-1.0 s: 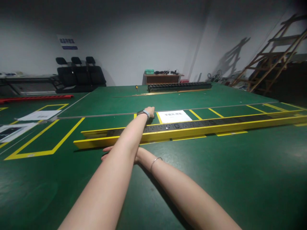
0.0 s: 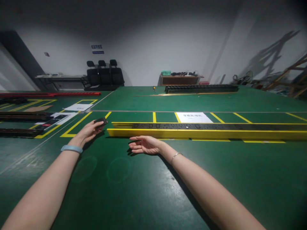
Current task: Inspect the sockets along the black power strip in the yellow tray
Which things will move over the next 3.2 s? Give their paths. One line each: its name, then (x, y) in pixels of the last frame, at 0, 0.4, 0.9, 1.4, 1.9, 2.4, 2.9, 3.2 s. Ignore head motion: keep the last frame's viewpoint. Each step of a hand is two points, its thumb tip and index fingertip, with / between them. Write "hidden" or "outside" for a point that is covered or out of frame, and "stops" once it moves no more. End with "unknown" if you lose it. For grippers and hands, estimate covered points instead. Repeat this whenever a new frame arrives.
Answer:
small black socket module: (101, 121) (105, 124) (104, 125) (106, 126) (106, 126) (107, 126) (115, 126) (121, 126)

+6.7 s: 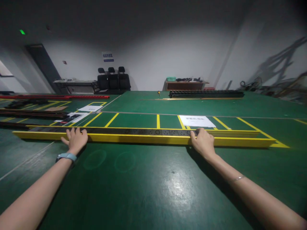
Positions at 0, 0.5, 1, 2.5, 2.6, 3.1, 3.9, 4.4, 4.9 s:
long yellow tray: (141, 137) (132, 138) (136, 137) stops
black power strip: (134, 132) (126, 131) (130, 131) stops
left hand: (84, 129)/(80, 128) (158, 136)/(155, 128) (164, 138)/(159, 128) stops
right hand: (193, 132)/(197, 131) (198, 130)/(201, 136) (197, 130)/(200, 137) (209, 133)/(203, 130) (208, 132)/(203, 128) (191, 138)/(186, 134) (200, 134)/(198, 134) (184, 141)/(179, 134) (183, 141)/(181, 136)

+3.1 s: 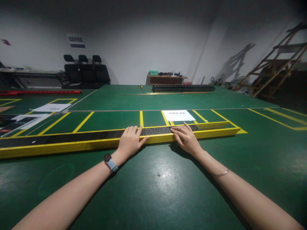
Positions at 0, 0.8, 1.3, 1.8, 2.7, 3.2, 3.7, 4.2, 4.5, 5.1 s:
right hand: (175, 135)/(169, 131) (182, 130)/(181, 130) (168, 139)/(163, 132) (167, 139)/(165, 133) (156, 147)/(152, 133) (159, 142)/(155, 133) (164, 137)/(164, 134) (154, 142)/(151, 131) (144, 145)/(141, 131) (151, 139)/(148, 134)

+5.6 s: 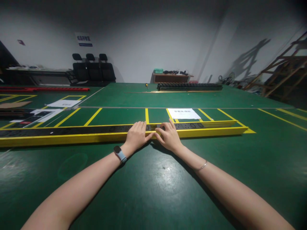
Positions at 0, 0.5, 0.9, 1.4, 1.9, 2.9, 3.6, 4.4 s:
long yellow tray: (121, 136) (122, 136) (123, 135) (132, 132) (135, 132) stops
black power strip: (113, 129) (114, 129) (116, 128) (127, 125) (130, 125) stops
left hand: (154, 134)/(146, 123) (98, 128)/(97, 126) (90, 127)/(92, 127) (115, 123)/(115, 124) stops
right hand: (155, 133)/(156, 131) (165, 127)/(166, 131) (164, 128)/(163, 132) (163, 129)/(160, 125) (172, 126)/(171, 129) (161, 130)/(159, 125) (162, 131)/(160, 127) (167, 125)/(171, 128)

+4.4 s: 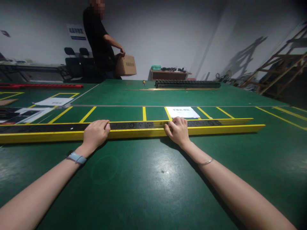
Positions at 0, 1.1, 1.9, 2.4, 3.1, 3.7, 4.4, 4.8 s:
long yellow tray: (131, 133) (131, 133) (132, 133) (132, 133) (134, 133) (142, 133) stops
black power strip: (126, 125) (125, 125) (126, 126) (126, 126) (128, 126) (139, 126) stops
left hand: (109, 125)/(109, 122) (109, 125)/(110, 122) (109, 125)/(110, 122) (101, 125)/(103, 123) (68, 124)/(74, 124) (82, 123)/(85, 124) stops
right hand: (166, 125)/(169, 128) (151, 136)/(149, 127) (152, 133)/(152, 128) (159, 128)/(160, 128) (151, 136)/(148, 126) (154, 132)/(151, 125) (153, 135)/(150, 126) (157, 130)/(156, 128)

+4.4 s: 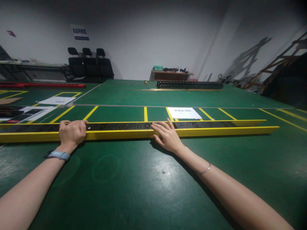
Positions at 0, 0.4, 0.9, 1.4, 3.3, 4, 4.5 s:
long yellow tray: (143, 134) (143, 133) (143, 133) (149, 134) (155, 133) (162, 132) (162, 132)
black power strip: (140, 126) (139, 126) (140, 126) (147, 126) (152, 126) (159, 125) (160, 124)
left hand: (84, 123)/(87, 123) (83, 123)/(87, 123) (84, 123)/(87, 124) (96, 123)/(98, 124) unknown
right hand: (155, 135)/(151, 127) (158, 130)/(158, 128) (166, 127)/(165, 128) (158, 132)/(153, 128) (159, 131)/(157, 126) (164, 128)/(162, 128) (168, 127)/(167, 128)

